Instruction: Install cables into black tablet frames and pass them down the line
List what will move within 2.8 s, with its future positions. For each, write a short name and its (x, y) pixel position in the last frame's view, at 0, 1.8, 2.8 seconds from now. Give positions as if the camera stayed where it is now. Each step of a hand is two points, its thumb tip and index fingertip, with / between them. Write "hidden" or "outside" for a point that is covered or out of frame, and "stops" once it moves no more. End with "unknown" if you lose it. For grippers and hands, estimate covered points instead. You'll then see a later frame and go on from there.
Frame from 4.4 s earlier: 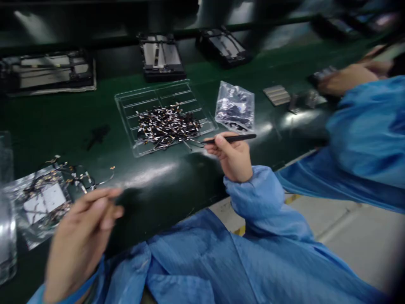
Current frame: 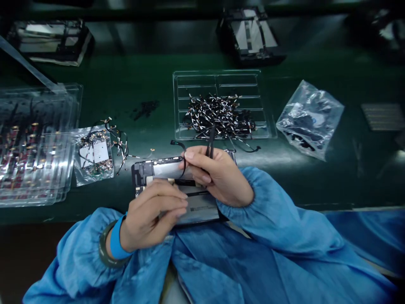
black tweezers: (211, 144) (266, 152) hidden
thin black flex cable: (183, 157) (231, 162) (189, 162)
left hand: (180, 205)/(186, 205) (99, 188)/(108, 187) (176, 173)/(185, 168)
right hand: (182, 153)/(181, 162) (228, 144)/(220, 134) (203, 169)/(194, 166)

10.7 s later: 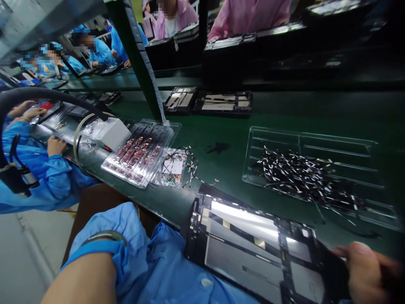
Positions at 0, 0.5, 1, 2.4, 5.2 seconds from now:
black tablet frame: hidden hidden (264, 257) (249, 239) (249, 239)
black tweezers: hidden hidden hidden (281, 231) outside

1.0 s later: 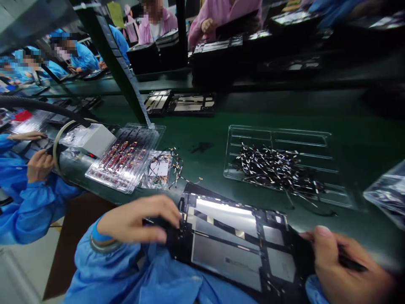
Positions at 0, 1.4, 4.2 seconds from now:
black tablet frame: (235, 247) (228, 232) (228, 232)
black tweezers: hidden (250, 220) (367, 209)
left hand: (160, 237)/(171, 231) (222, 180)/(223, 193) unknown

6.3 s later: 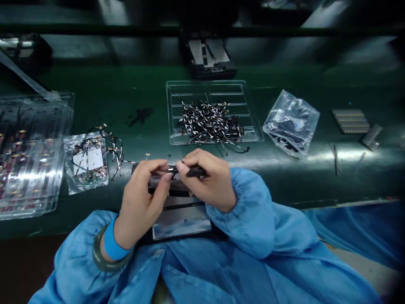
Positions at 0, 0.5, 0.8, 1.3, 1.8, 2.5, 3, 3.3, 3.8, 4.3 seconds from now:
black tweezers: (193, 171) (182, 190) (270, 141) hidden hidden hidden hidden hidden hidden hidden
thin black flex cable: (168, 171) (166, 185) (225, 153) (191, 166) (182, 173) (185, 175) (185, 174) (185, 174) (191, 173) (190, 172)
left hand: (168, 176)/(171, 168) (159, 172)/(160, 176) (88, 179)/(89, 183) (126, 179)/(116, 188) (171, 182)/(174, 181) (172, 186)/(178, 182) (174, 185)/(179, 182) (168, 178)/(180, 175) (172, 182)/(182, 176) (171, 183)/(183, 176)
right hand: (176, 168)/(177, 175) (174, 180)/(177, 187) (230, 141)/(237, 144) (204, 173)/(195, 166) (189, 179)/(185, 175) (201, 181)/(191, 176) (203, 179)/(192, 176) (202, 180)/(193, 177) (205, 184)/(196, 178) (205, 182)/(197, 176)

